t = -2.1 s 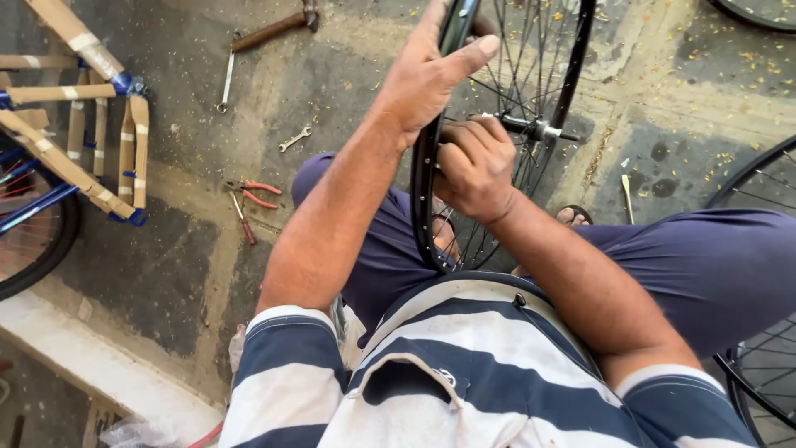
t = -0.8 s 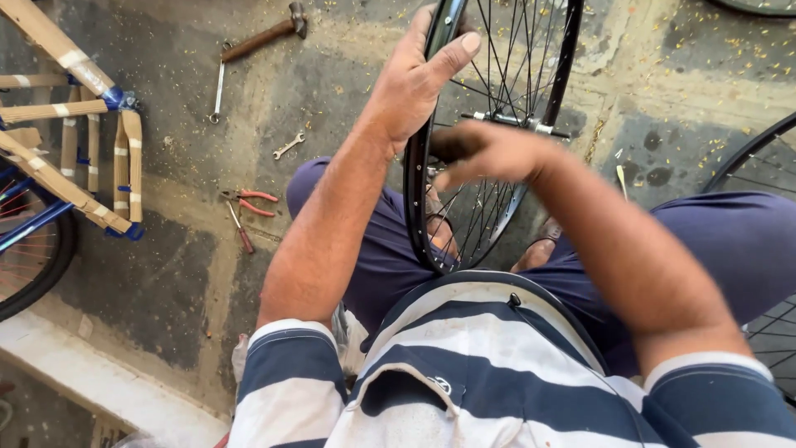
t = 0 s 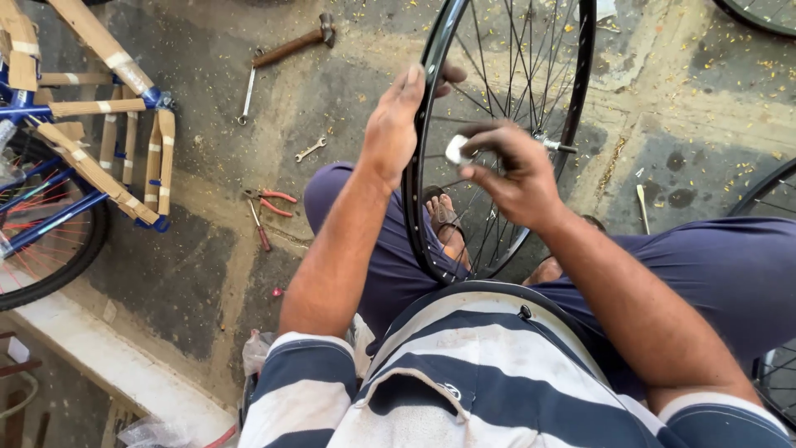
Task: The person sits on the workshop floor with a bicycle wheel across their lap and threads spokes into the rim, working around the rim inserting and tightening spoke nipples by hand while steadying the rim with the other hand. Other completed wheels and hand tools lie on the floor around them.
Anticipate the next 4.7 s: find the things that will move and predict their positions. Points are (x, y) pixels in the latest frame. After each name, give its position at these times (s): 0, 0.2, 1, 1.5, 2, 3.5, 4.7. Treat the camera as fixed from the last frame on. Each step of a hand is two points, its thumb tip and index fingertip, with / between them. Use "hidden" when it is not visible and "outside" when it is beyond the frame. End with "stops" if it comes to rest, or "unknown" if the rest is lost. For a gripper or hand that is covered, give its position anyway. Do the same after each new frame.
black spoked bicycle wheel: (504, 131) (516, 138) (518, 120) (516, 131) (500, 127) (503, 130) (512, 134)
small round metal spoke wrench: (458, 151) (447, 149) (446, 153) (448, 169) (458, 173) (471, 178) (483, 179)
left hand: (417, 76)/(452, 78) (412, 113)/(448, 106) (483, 20)/outside (494, 25)/(498, 2) (499, 20)/outside (531, 10)/(530, 9) (545, 22)/outside
right hand: (453, 170)/(457, 148) (446, 173)/(451, 150) (440, 178)/(428, 146) (444, 162)/(452, 148) (450, 175)/(458, 162) (456, 163)/(464, 165) (469, 188)/(453, 170)

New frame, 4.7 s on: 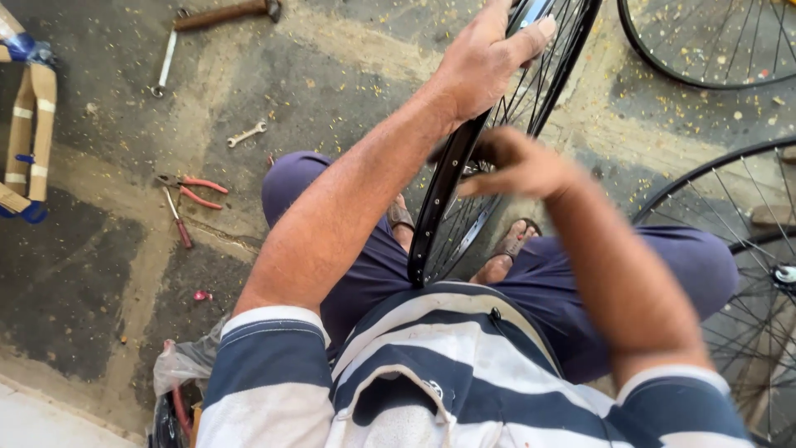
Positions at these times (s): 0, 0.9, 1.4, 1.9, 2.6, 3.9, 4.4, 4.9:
black spoked bicycle wheel: (501, 128) (518, 128) (536, 126) (539, 122) (529, 127) (547, 125) stops
small round metal spoke wrench: (473, 171) (475, 169) (496, 147) (505, 171) (520, 183) (530, 178) hidden hidden
left hand: (548, 25)/outside (456, 36)/(511, 39) (479, 100)/(512, 63) (506, 223)/(463, 111) (512, 226)/(463, 110) (519, 224)/(471, 120) (524, 229)/(479, 126) (521, 228)/(471, 125)
right hand: (460, 179)/(442, 160) (479, 175)/(474, 159) (490, 153)/(493, 129) (500, 176)/(512, 155) (495, 164)/(524, 172) (499, 164)/(521, 143) (525, 198)/(512, 162) (488, 174)/(489, 140)

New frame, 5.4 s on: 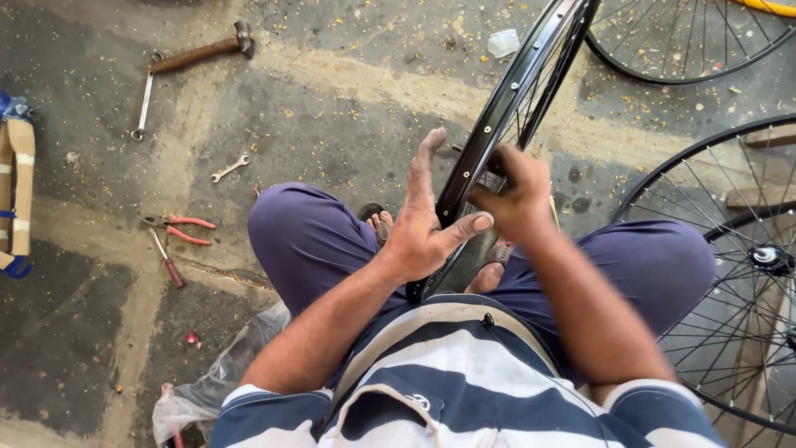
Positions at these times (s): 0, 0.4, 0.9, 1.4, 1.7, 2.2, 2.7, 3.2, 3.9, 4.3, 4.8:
black spoked bicycle wheel: (506, 137) (502, 137) (508, 136) (489, 144) (492, 137) (502, 140) (498, 148) (491, 150) (496, 153) (495, 149) (503, 150)
small round metal spoke wrench: hidden (491, 181) (481, 166) (472, 151) (438, 129) (444, 142) (444, 146) (452, 144) (465, 148) (473, 160) (494, 164)
right hand: (463, 186)/(476, 151) (488, 193)/(486, 174) (472, 195)/(480, 157) (453, 167)/(484, 137) (434, 151)/(444, 123) (422, 150)/(433, 122) (429, 147)/(432, 117) (443, 164)/(447, 138) (463, 167)/(467, 127) (466, 178)/(452, 147) (501, 162)/(506, 142)

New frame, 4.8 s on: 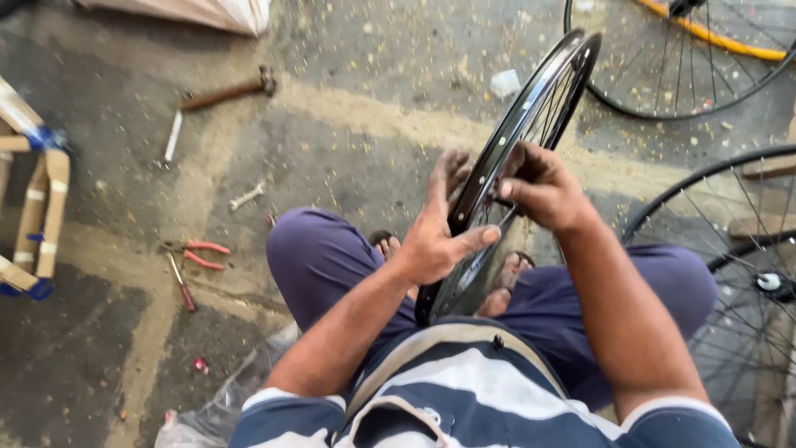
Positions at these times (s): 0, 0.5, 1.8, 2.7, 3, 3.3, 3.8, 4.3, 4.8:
black spoked bicycle wheel: (509, 177) (512, 178) (514, 179) (508, 178) (510, 180) (515, 180) (520, 181) stops
small round metal spoke wrench: (500, 190) (494, 193) (500, 201) (513, 201) (499, 199) (502, 203) hidden hidden hidden
left hand: (491, 231)/(446, 148) (492, 232)/(444, 146) (500, 242)/(447, 155) (507, 239)/(453, 150) (503, 244)/(454, 156) (500, 244)/(451, 156) (512, 255)/(460, 161) (520, 259)/(470, 165) (518, 258)/(470, 165)
right hand: (507, 188)/(511, 171) (496, 200)/(476, 183) (482, 211)/(467, 183) (499, 195)/(509, 162) (478, 195)/(477, 168) (495, 217)/(475, 183) (502, 217)/(520, 198) (501, 207)/(527, 184) (482, 192)/(494, 169)

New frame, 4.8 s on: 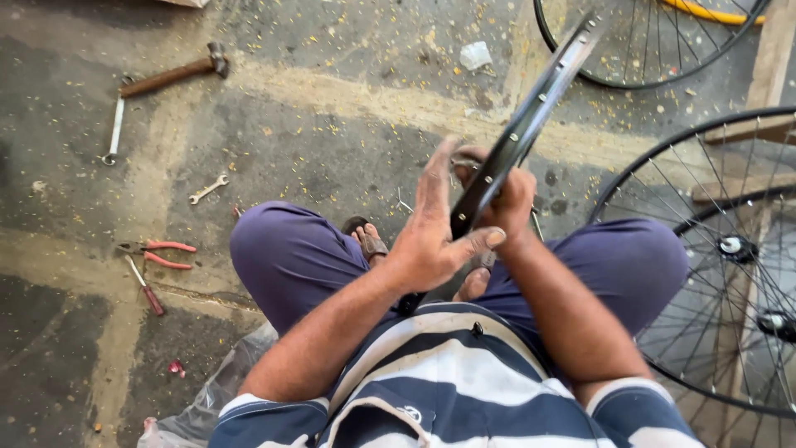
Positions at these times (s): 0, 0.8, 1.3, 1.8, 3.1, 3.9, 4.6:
black spoked bicycle wheel: (501, 163) (501, 164) (507, 168) (509, 168) (482, 160) (490, 158) (495, 156)
small round metal spoke wrench: hidden (508, 194) hidden hidden (420, 160) (435, 173) (467, 182)
left hand: (498, 240)/(444, 144) (499, 242)/(443, 146) (505, 242)/(450, 147) (504, 244)/(454, 148) (414, 217)/(394, 138) (441, 224)/(392, 146) (466, 234)/(419, 145)
right hand: (457, 171)/(469, 147) (508, 208)/(516, 173) (492, 188)/(504, 165) (465, 176)/(481, 157) (422, 165)/(416, 147) (427, 186)/(436, 161) (474, 182)/(474, 161)

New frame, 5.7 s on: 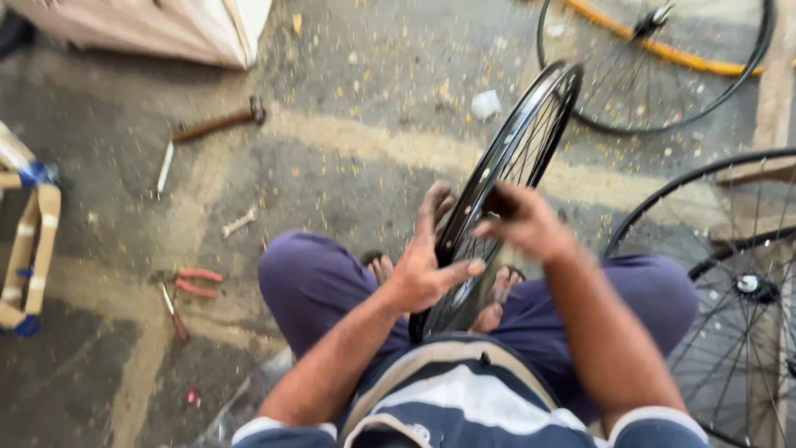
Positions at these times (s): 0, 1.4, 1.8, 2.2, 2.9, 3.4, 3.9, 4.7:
black spoked bicycle wheel: (496, 202) (506, 197) (504, 197) (495, 198) (510, 195) (514, 201) (506, 191) (494, 202)
small round metal spoke wrench: (483, 221) hidden (471, 230) (454, 217) hidden hidden hidden (457, 233)
left hand: (479, 266)/(438, 182) (488, 275)/(443, 189) (476, 269)/(426, 188) (464, 262)/(422, 187) (490, 278)/(446, 194) (491, 281)/(445, 198) (484, 274)/(437, 194) (461, 233)/(454, 157)
right hand: (472, 226)/(470, 195) (476, 235)/(482, 201) (450, 225)/(447, 192) (450, 225)/(448, 201) (482, 240)/(479, 207) (461, 219)/(471, 195) (468, 225)/(489, 206) (462, 240)/(462, 222)

